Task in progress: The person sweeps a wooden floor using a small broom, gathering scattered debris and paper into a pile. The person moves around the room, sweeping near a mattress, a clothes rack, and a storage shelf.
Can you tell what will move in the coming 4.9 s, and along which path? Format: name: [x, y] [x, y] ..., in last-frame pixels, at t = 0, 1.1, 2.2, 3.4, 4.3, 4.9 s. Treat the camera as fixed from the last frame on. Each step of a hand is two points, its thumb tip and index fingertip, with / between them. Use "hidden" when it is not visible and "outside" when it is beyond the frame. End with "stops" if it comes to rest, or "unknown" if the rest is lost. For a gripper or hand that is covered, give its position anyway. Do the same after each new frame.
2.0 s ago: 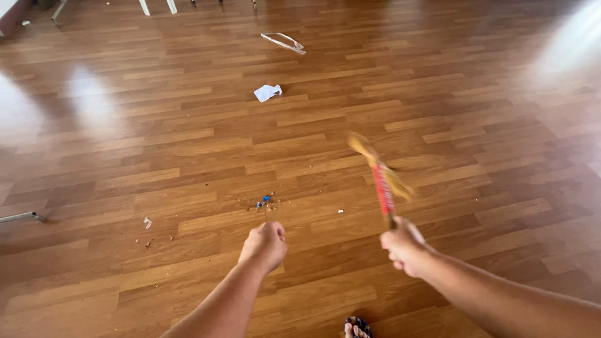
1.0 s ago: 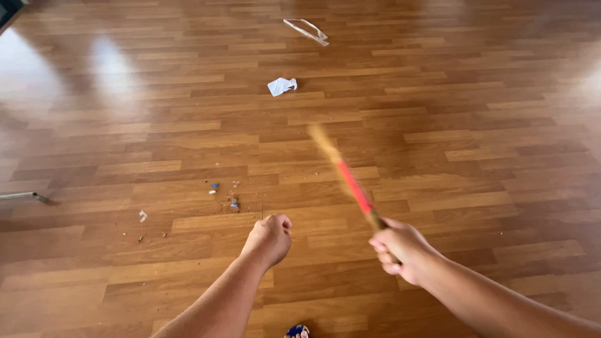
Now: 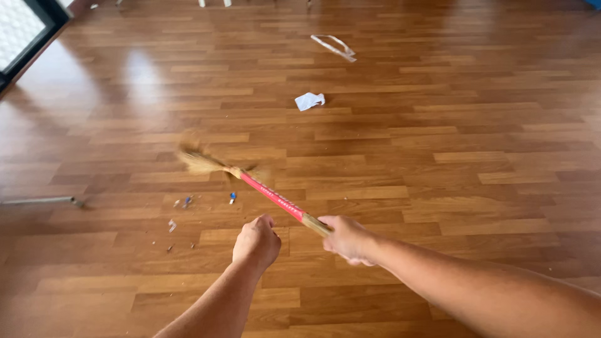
straw broom with red handle: [254, 183] outside [427, 163] [453, 144] [426, 96] [349, 115]
left hand: [270, 234]/[271, 226] [471, 220]/[471, 222] [363, 188]/[363, 188] [336, 168]/[336, 170] [360, 134]/[359, 137] [348, 129]/[349, 130]
right hand: [327, 242]/[313, 220] [597, 303]/[600, 285] [458, 227]/[456, 209] [455, 176]/[460, 174] [448, 138]/[450, 130] [401, 137]/[394, 135]

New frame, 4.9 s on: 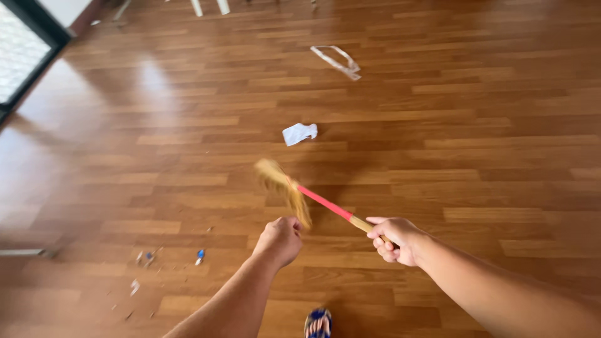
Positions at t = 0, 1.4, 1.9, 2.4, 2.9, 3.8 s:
straw broom with red handle: [310, 194] [429, 132] [332, 116] [476, 99] [349, 122] [328, 109]
left hand: [294, 233]/[299, 229] [323, 157]/[325, 159] [333, 143]/[334, 143] [352, 133]/[353, 135] [330, 137]/[331, 138] [303, 114]/[305, 115]
right hand: [373, 235]/[370, 221] [442, 157]/[449, 158] [397, 142]/[387, 141] [486, 129]/[490, 128] [390, 144]/[387, 141] [363, 124]/[362, 123]

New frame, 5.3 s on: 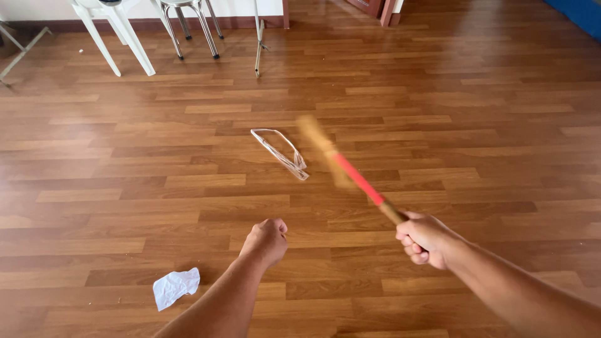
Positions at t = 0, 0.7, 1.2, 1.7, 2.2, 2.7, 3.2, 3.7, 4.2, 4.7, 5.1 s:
straw broom with red handle: [346, 167] [293, 215] [242, 158] [346, 131] [388, 146] [315, 118] [311, 145] [368, 97] [446, 100] [433, 118] [324, 103]
left hand: [279, 236]/[283, 233] [257, 250]/[264, 245] [319, 187]/[322, 193] [351, 176]/[340, 175] [379, 156]/[375, 155] [355, 142]/[348, 149] [340, 157]/[334, 159] [370, 138]/[362, 132] [414, 135]/[415, 131] [418, 129]/[416, 134] [330, 112]/[325, 114]
right hand: [399, 237]/[393, 222] [341, 238]/[339, 240] [321, 211]/[318, 206] [381, 157]/[385, 161] [418, 142]/[418, 143] [393, 130]/[393, 131] [409, 130]/[409, 133] [398, 121]/[399, 123] [446, 109]/[447, 111] [457, 105]/[457, 108] [416, 79]/[415, 82]

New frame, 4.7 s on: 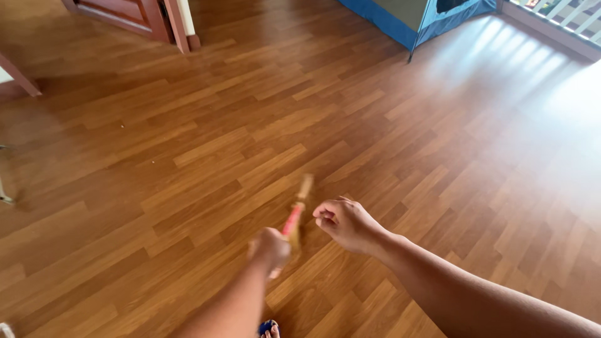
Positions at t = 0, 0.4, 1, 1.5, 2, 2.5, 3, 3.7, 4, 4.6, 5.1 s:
straw broom with red handle: [295, 216] [136, 253] [182, 149] [240, 159] [108, 180] [205, 130] [58, 182] [204, 32] [245, 51] [99, 119] [193, 26]
left hand: [285, 241]/[285, 245] [152, 266]/[146, 268] [197, 201]/[195, 189] [232, 172]/[232, 170] [175, 188]/[162, 198] [202, 151]/[208, 164] [116, 197]/[104, 205] [218, 89]/[208, 81] [235, 81]/[238, 77] [157, 133]/[143, 137] [191, 66]/[188, 63]
right hand: [318, 220]/[319, 217] [251, 203]/[252, 200] [203, 153]/[203, 152] [261, 125]/[260, 125] [215, 121]/[214, 122] [221, 118]/[220, 120] [196, 107]/[195, 109] [231, 44]/[227, 44] [245, 46]/[243, 48] [206, 50]/[203, 54] [191, 32]/[188, 34]

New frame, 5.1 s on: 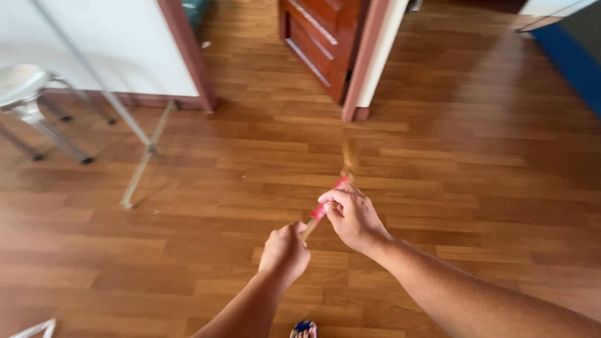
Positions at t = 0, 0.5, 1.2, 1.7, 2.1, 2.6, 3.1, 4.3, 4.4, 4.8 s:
straw broom with red handle: [339, 186] [297, 192] [185, 160] [322, 137] [267, 132] [170, 137] [197, 152] [250, 9] [248, 3] outside
left hand: [301, 244]/[304, 229] [281, 213]/[281, 213] [212, 203]/[202, 193] [309, 154]/[309, 152] [260, 147]/[257, 153] [197, 156]/[197, 162] [198, 170]/[195, 179] [255, 21]/[257, 25] [251, 14]/[253, 18] outside
right hand: [326, 207]/[323, 203] [343, 202]/[340, 200] [252, 172]/[248, 171] [310, 108]/[306, 107] [326, 105]/[323, 107] [254, 111]/[251, 113] [245, 108]/[243, 110] [276, 31]/[273, 34] [277, 25]/[275, 29] outside

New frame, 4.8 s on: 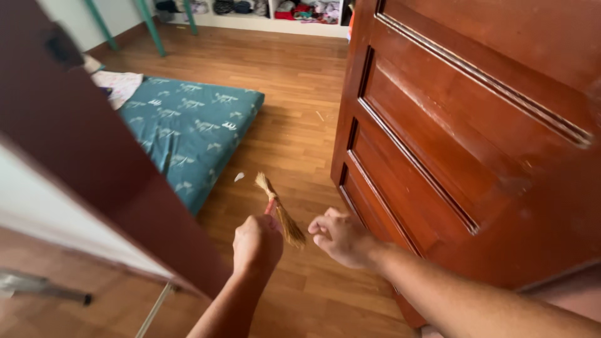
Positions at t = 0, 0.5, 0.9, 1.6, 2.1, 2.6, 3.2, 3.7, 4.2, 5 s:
straw broom with red handle: [273, 203] [270, 116] [262, 78] [257, 21] [253, 4] outside outside outside [154, 5] [175, 16]
left hand: [275, 226]/[278, 229] [272, 121]/[272, 129] [265, 80]/[265, 88] [256, 25]/[257, 30] [252, 10]/[254, 13] [238, 2]/[239, 7] outside outside [166, 10]/[164, 13] [176, 18]/[174, 21]
right hand: [315, 237]/[313, 231] [305, 133]/[304, 131] [289, 94]/[288, 95] [273, 48]/[273, 50] [274, 30]/[274, 32] [260, 16]/[260, 19] [230, 4]/[229, 7] outside [198, 1]/[198, 5] [191, 4]/[191, 8]

